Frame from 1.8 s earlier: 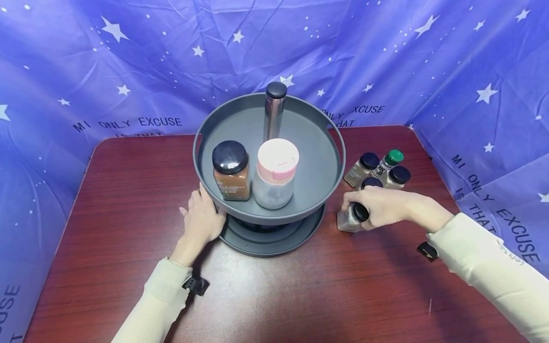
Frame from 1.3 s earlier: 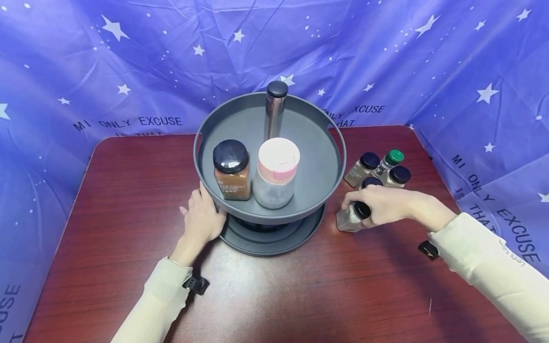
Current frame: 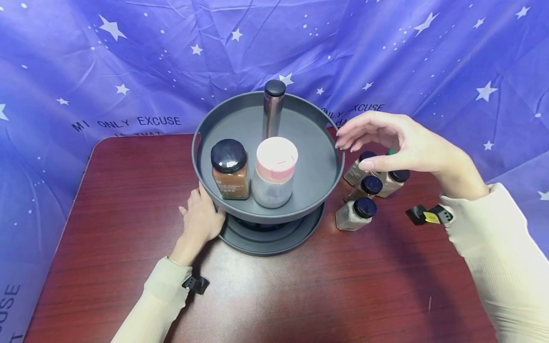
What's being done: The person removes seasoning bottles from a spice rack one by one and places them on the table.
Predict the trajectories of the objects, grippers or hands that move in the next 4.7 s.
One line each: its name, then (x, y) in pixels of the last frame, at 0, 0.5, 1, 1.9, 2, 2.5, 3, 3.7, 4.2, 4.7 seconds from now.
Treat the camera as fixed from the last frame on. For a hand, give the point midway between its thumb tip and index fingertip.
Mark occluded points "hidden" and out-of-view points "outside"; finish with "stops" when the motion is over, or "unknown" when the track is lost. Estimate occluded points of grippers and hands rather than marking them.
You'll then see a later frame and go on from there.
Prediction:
translucent shaker with pink lid: (274, 173) (274, 173) (274, 173) (274, 173) (274, 173) (274, 173) (274, 174) (283, 166) (314, 140) (354, 133)
right hand: (360, 150) (347, 139) (319, 142) (286, 169) (282, 172) (273, 180) (274, 178) (282, 166) (314, 136) (356, 124)

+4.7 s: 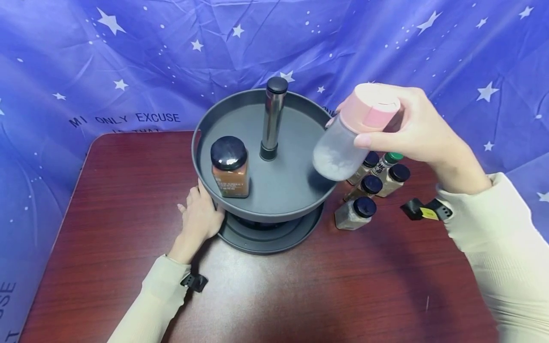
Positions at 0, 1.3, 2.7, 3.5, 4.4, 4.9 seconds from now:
translucent shaker with pink lid: (355, 132) (407, 144) (411, 178) (403, 195) (390, 203) (390, 204)
right hand: (359, 124) (411, 139) (415, 175) (413, 190) (403, 198) (400, 201)

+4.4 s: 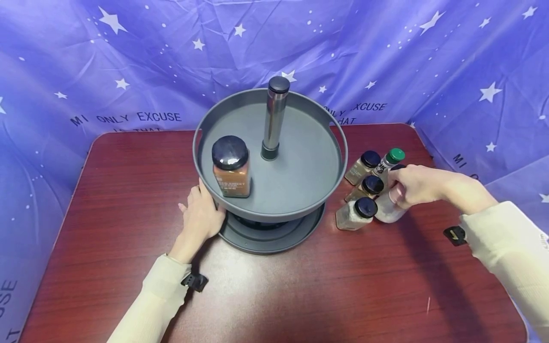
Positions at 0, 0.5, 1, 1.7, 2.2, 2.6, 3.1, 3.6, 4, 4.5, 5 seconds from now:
right hand: (404, 199) (401, 202) (402, 204) (398, 203) (398, 204) (405, 188) (395, 158) (383, 123) (363, 131) (331, 143) (297, 155)

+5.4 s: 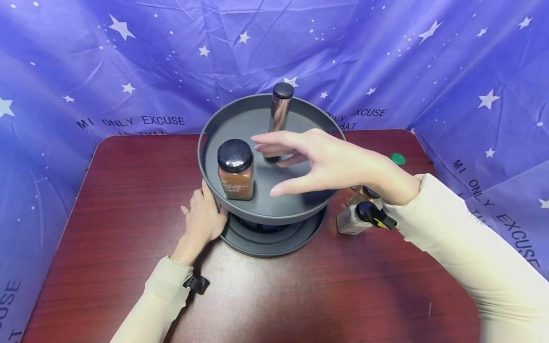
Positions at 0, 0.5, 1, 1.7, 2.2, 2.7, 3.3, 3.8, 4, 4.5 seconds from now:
black-capped jar of orange-brown spice: (236, 171) (236, 171) (236, 171) (235, 171) (247, 172) (273, 163) (331, 129) (380, 118) (400, 114) (410, 142)
right hand: (270, 166) (248, 165) (233, 171) (233, 173) (245, 172) (269, 162) (325, 129) unknown

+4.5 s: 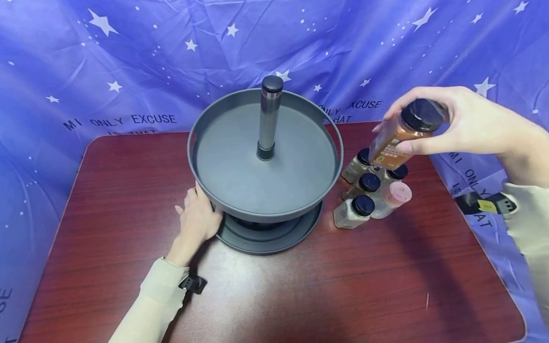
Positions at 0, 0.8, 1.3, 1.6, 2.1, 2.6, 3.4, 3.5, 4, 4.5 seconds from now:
black-capped jar of orange-brown spice: (405, 134) (416, 173) (410, 199) (403, 210) (393, 218) (384, 222) (379, 224) stops
right hand: (402, 134) (417, 177) (415, 200) (409, 209) (399, 221) (396, 225) (393, 226) (391, 228) stops

